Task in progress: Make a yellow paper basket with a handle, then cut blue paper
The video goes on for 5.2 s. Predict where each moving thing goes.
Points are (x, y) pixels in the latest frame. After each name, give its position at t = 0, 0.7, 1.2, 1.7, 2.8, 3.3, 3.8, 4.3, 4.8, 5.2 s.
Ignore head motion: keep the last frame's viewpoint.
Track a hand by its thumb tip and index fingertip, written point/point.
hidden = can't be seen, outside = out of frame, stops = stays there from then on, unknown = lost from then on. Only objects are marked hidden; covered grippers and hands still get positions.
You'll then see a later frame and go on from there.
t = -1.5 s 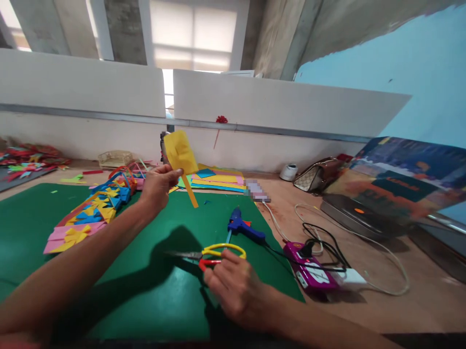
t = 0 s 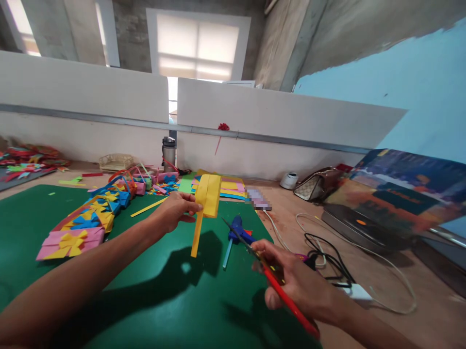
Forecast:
yellow paper basket: (208, 196) (212, 202) (215, 205) (216, 206) (215, 205) (209, 192) (212, 197) (215, 215) (217, 226) (224, 252)
scissors with red and yellow handles: (269, 271) (257, 255) (248, 250) (245, 250) (244, 249) (217, 242) (185, 258) (196, 269) stops
left hand: (205, 208)/(196, 206) (209, 215)/(199, 213) (209, 219)/(200, 216) (210, 220)/(201, 217) (209, 220)/(201, 218) (205, 207)/(198, 205) (209, 211)/(203, 211) (206, 224)/(208, 231) (209, 214)/(213, 216) (218, 242)/(230, 252)
right hand: (266, 303)/(249, 258) (248, 268)/(246, 257) (243, 269)/(258, 265) (240, 269)/(251, 265) (240, 265)/(248, 262) (220, 246)/(218, 238) (195, 264)/(200, 266) (222, 212)/(214, 213) (222, 224)/(218, 225) unknown

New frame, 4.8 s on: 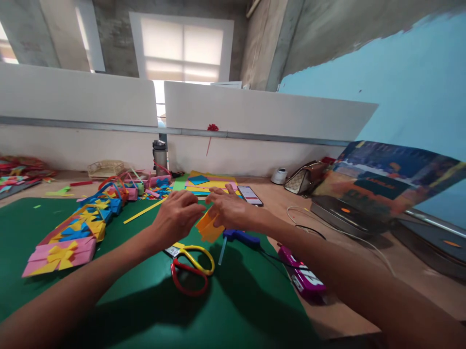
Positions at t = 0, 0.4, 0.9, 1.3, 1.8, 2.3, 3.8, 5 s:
yellow paper basket: (210, 225) (217, 249) (218, 261) (218, 260) (217, 256) (212, 247) (190, 266) (191, 272)
left hand: (202, 213)/(205, 215) (211, 239)/(223, 248) (215, 243)/(228, 246) (217, 239)/(219, 238) (215, 238)/(228, 240) (208, 233)/(216, 237) (187, 242)/(189, 251) (198, 239)/(192, 251)

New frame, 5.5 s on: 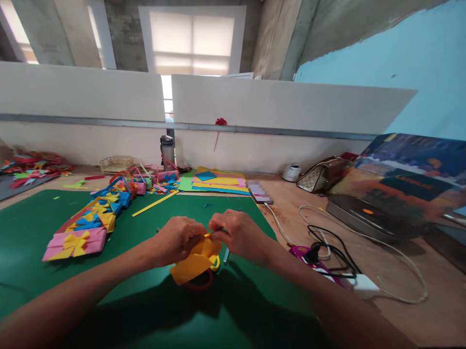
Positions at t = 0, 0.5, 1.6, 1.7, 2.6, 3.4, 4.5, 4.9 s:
yellow paper basket: (195, 260) (194, 254) (194, 264) (194, 264) (192, 254) (192, 246) (190, 238) (189, 240)
blue hot glue gun: (239, 215) (239, 215) (239, 215) (239, 215) (239, 215) (239, 215) (239, 220) (236, 235)
right hand: (215, 231)/(212, 235) (212, 230)/(213, 240) (209, 237)/(215, 247) (210, 237)/(214, 247) (213, 227)/(214, 233) (229, 208)/(227, 214) (231, 230)/(229, 217) (231, 247)/(224, 223)

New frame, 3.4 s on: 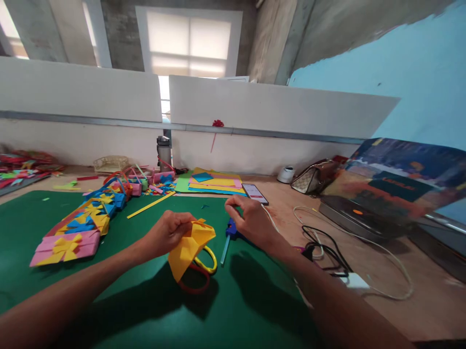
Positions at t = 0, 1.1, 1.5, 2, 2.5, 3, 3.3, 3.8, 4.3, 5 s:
yellow paper basket: (189, 247) (187, 239) (186, 242) (188, 244) (188, 244) (188, 244) (189, 245) (189, 244) (189, 244) (192, 258)
blue hot glue gun: (232, 228) (237, 221) (234, 236) (233, 236) (232, 237) (233, 236) (232, 236) (231, 238) (233, 236) (235, 211)
left hand: (193, 223)/(194, 233) (190, 216)/(190, 225) (190, 217)/(191, 225) (191, 219)/(193, 227) (191, 220)/(194, 227) (190, 221)/(194, 228) (190, 222)/(193, 231) (190, 222)/(194, 230) (189, 221)/(192, 231) (194, 228)/(198, 239)
right hand: (226, 209)/(225, 215) (228, 231)/(226, 218) (228, 248)/(222, 224) (230, 248)/(223, 222) (231, 248)/(223, 223) (231, 247)/(224, 222) (230, 248)/(223, 222) (230, 248)/(224, 224) (231, 247)/(225, 222) (250, 215)/(240, 199)

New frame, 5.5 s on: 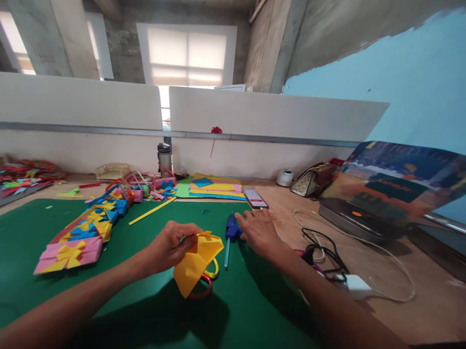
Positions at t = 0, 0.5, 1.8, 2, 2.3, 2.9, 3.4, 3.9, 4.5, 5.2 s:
yellow paper basket: (195, 262) (194, 271) (195, 275) (195, 274) (196, 274) (196, 273) (194, 274) (195, 273) (195, 271) (199, 227)
left hand: (197, 235)/(203, 245) (198, 244)/(201, 255) (196, 250)/(200, 258) (195, 249)/(201, 257) (190, 249)/(197, 257) (193, 248)/(198, 256) (194, 248)/(193, 260) (194, 247)/(194, 259) (197, 246)/(197, 256) (182, 214)/(185, 216)
right hand: (241, 230)/(234, 219) (212, 241)/(207, 249) (213, 246)/(209, 256) (213, 245)/(211, 256) (213, 241)/(216, 256) (215, 246)/(215, 255) (215, 248)/(217, 258) (216, 247)/(216, 258) (215, 247)/(217, 258) (221, 246)/(213, 239)

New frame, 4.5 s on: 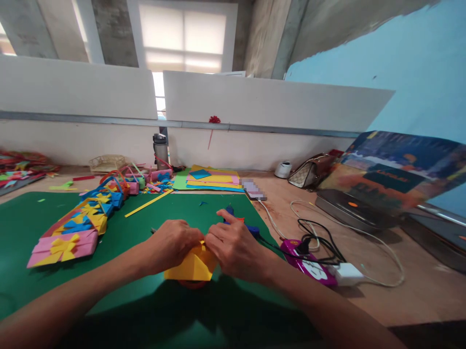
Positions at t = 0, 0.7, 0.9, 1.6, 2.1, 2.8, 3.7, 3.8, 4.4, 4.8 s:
yellow paper basket: (192, 263) (196, 219) (197, 220) (194, 236) (202, 221) (201, 228) (199, 245) (200, 249) (205, 239) (189, 198)
left hand: (195, 237)/(194, 248) (178, 206)/(182, 208) (179, 200)/(179, 197) (185, 212)/(186, 219) (184, 211)/(184, 216) (184, 218)/(187, 220) (190, 227)/(197, 213) (194, 237)/(205, 219) (201, 222)/(199, 227) (182, 190)/(181, 201)
right hand: (213, 239)/(214, 249) (218, 238)/(210, 231) (219, 234)/(211, 231) (225, 223)/(212, 229) (227, 207)/(224, 213) (221, 216)/(214, 217) (220, 230)/(217, 234) (219, 233)/(216, 237) (222, 226)/(219, 235) (242, 196)/(237, 204)

